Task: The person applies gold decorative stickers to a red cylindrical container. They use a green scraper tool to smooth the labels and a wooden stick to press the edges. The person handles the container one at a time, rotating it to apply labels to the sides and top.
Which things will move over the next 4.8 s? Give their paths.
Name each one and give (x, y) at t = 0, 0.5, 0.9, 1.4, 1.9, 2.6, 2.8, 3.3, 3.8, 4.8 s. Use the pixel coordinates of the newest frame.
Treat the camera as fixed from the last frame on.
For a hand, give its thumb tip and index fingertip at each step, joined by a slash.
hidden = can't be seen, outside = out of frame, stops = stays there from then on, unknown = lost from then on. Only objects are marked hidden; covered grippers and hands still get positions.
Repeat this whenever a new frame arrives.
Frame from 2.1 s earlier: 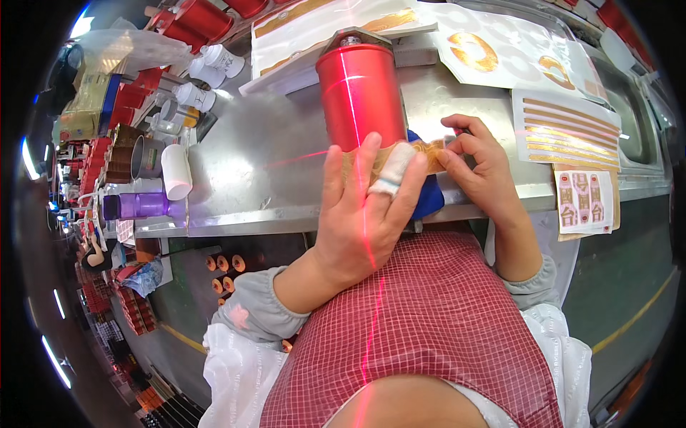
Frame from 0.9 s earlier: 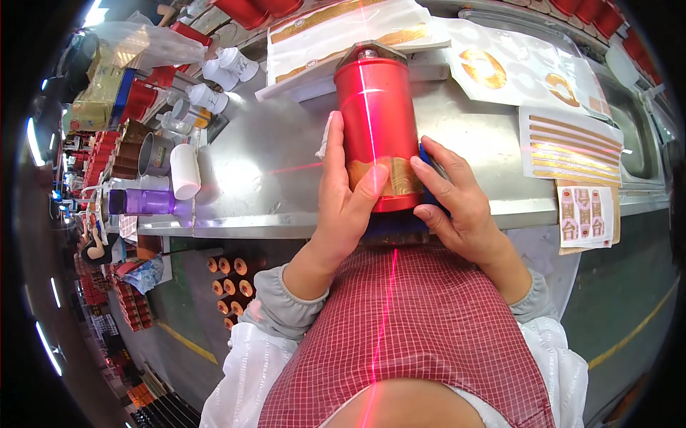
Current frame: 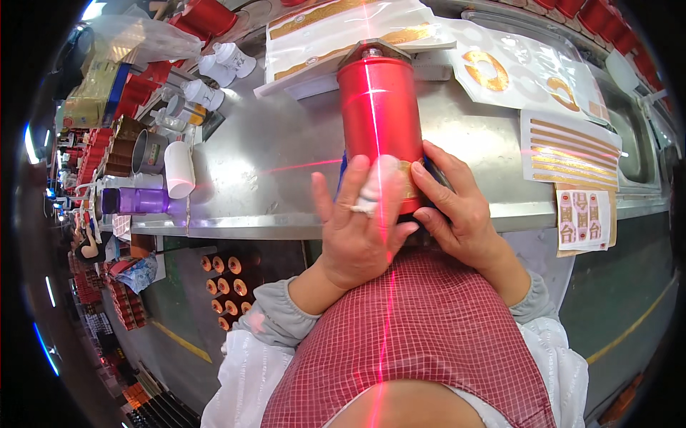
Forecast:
green scraper: (435, 173) (435, 173) (457, 181) (407, 193) (382, 223) (408, 140) (411, 124) (415, 217) (405, 210) (420, 214)
wide gold patterned sticker band: (403, 179) (388, 173) (389, 174) (375, 181) (383, 180) (393, 174) (392, 175) (386, 178) stops
left hand: (412, 227)/(389, 172) (398, 224)/(398, 202) (402, 220)/(412, 203) (401, 214)/(353, 146) (403, 209)/(350, 146) (405, 210)/(358, 144) (403, 212)/(352, 144) (402, 211)/(345, 144) stops
right hand: (416, 212)/(412, 168) (419, 210)/(415, 162) (459, 169)/(463, 147) (394, 199)/(399, 184) (411, 211)/(402, 203) (401, 148)/(404, 139) (413, 166)/(413, 160) (419, 181)/(417, 170) (419, 219)/(413, 202) (416, 200)/(418, 189)

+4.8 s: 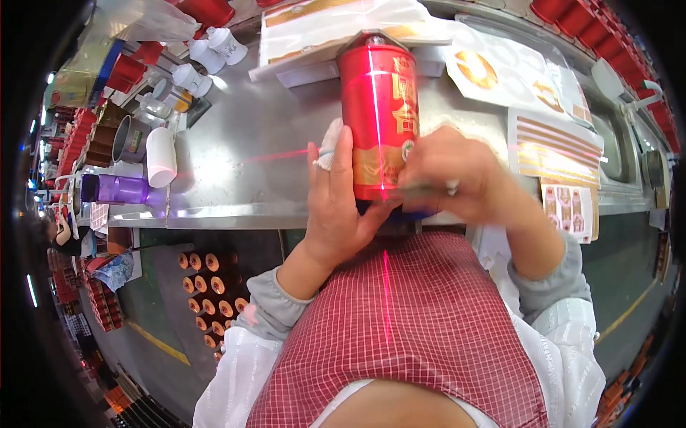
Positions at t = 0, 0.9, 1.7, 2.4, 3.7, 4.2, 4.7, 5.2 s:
green scraper: (418, 193) (419, 178) (418, 147) (423, 184) (416, 139) (425, 186) (416, 187) (433, 132)
left hand: (396, 198)/(339, 128) (396, 194)/(343, 126) (391, 203)/(333, 132) (392, 202)/(332, 128) (388, 196)/(332, 131) (391, 196)/(329, 129) (390, 198)/(332, 131) (370, 199)/(352, 178)
right hand: (410, 183)/(413, 171) (413, 165)/(414, 156) (419, 154)/(423, 141) (415, 168)/(419, 152) (421, 155)/(425, 141) (416, 163)/(417, 150) (414, 168)/(417, 158) (425, 133)/(431, 130)

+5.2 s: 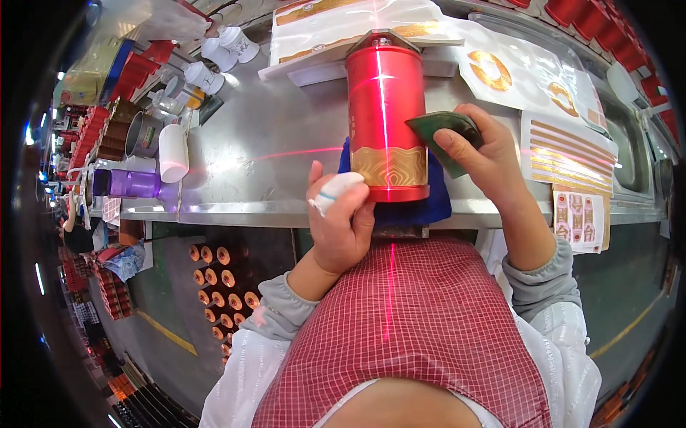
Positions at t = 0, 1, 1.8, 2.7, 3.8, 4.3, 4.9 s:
green scraper: (444, 136) (424, 196) (437, 131) (433, 186) (433, 156) (441, 182) (440, 158)
left hand: (378, 202)/(360, 181) (400, 203)/(359, 136) (389, 203)/(345, 141) (401, 205)/(342, 134) (386, 202)/(338, 139) (383, 202)/(333, 148) (370, 196)/(341, 145)
right hand: (435, 137)/(442, 134) (419, 170)/(422, 159) (426, 169)/(426, 152) (426, 189)/(426, 175) (430, 177)/(431, 158) (431, 179)/(433, 163) (431, 180)/(435, 163)

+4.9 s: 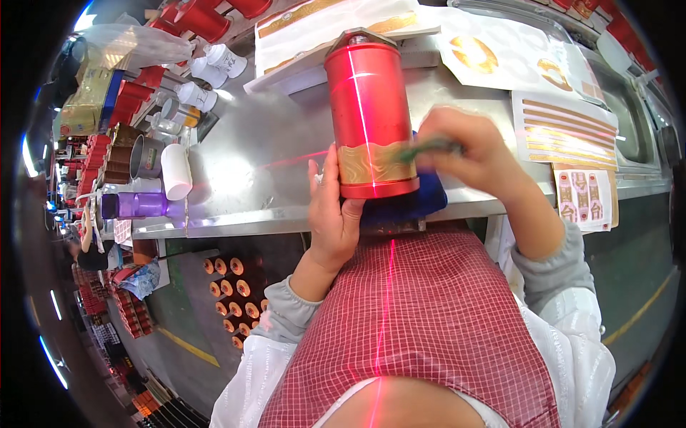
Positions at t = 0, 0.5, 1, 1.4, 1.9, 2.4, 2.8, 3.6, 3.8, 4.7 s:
red cylindrical bottle: (370, 118) (371, 119) (370, 117) (369, 121) (369, 118) (387, 104) (385, 120) (378, 121) stops
green scraper: (427, 149) (423, 142) (433, 136) (430, 178) (426, 136) (448, 163) hidden hidden hidden hidden
wide gold patterned sticker band: (375, 164) (376, 166) (406, 166) (376, 168) (387, 167) (397, 165) (388, 162) (380, 164) stops
thin gold sticker strip: hidden hidden hidden hidden hidden hidden (565, 117) (580, 108) (578, 105) (570, 82)
left hand: (363, 195)/(331, 148) (368, 210)/(363, 200) (402, 196)/(404, 151) (397, 203)/(343, 139) (389, 209)/(362, 167) (407, 230)/(417, 178) (390, 196)/(358, 129) (393, 195)/(346, 129) stops
right hand: (419, 173)/(422, 155) (415, 147)/(421, 139) (426, 140)/(427, 123) (418, 170)/(418, 153) (426, 136)/(427, 123) (450, 167)/(448, 143) (563, 112)/(562, 90) (539, 106)/(543, 95) (545, 98)/(545, 93) (569, 90)/(570, 86)

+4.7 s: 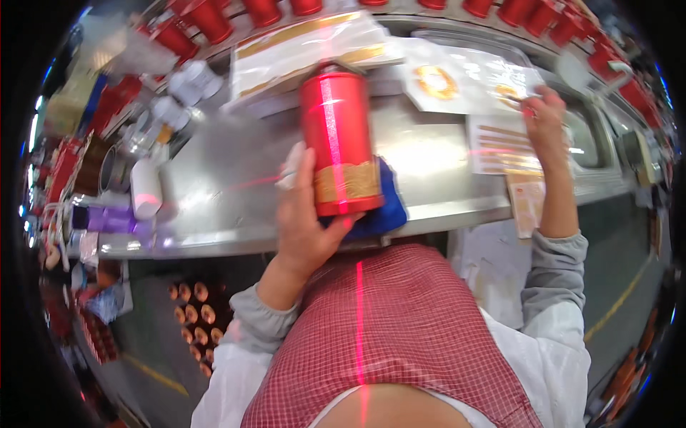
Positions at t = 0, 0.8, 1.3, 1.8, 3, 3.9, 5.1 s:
thin gold sticker strip: (523, 102) (370, 205) (371, 207) (370, 206) (381, 204) (392, 201) (390, 198)
left hand: (360, 211)/(311, 152) (334, 214)/(327, 212) (337, 203)/(313, 178) (340, 197)/(311, 170) (349, 233)/(355, 231) (353, 236)/(365, 236) (351, 237)/(367, 235)
right hand: (523, 109)/(523, 105) (376, 211)/(386, 208) (382, 211)/(393, 208) (382, 207)/(393, 207) (397, 204)/(404, 205) (425, 198)/(429, 202) (427, 194)/(430, 195)

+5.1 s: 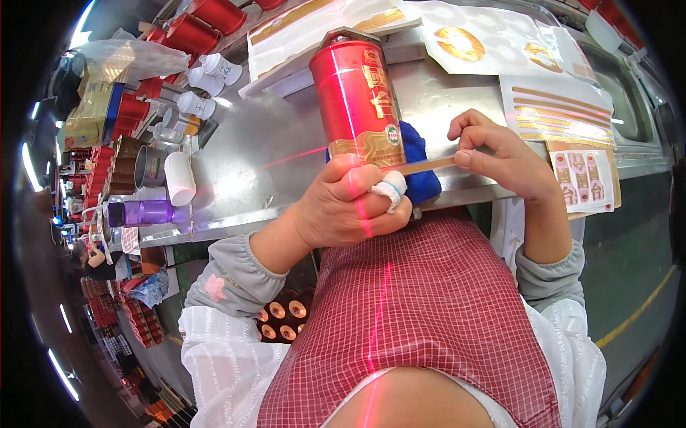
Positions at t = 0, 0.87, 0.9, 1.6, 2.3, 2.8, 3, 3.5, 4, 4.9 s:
thin gold sticker strip: (420, 166) (416, 164) (415, 164) (416, 164) (415, 168) (415, 167) (402, 167) stops
left hand: (380, 208)/(395, 206) (365, 200)/(377, 200) (364, 201)/(377, 201) (368, 201)/(381, 202) (369, 202)/(382, 203) (369, 199)/(386, 201) (365, 202)/(374, 202) (362, 203)/(372, 204) (366, 207)/(372, 205) (365, 202)/(382, 207)
right hand: (458, 160)/(463, 162) (461, 160)/(466, 160) (460, 160)/(465, 160) (455, 158)/(461, 161) (448, 162)/(453, 166) (443, 165)/(454, 169) (439, 166)/(450, 171) (434, 165)/(445, 170) (429, 170)/(439, 174) (421, 170)/(430, 172)

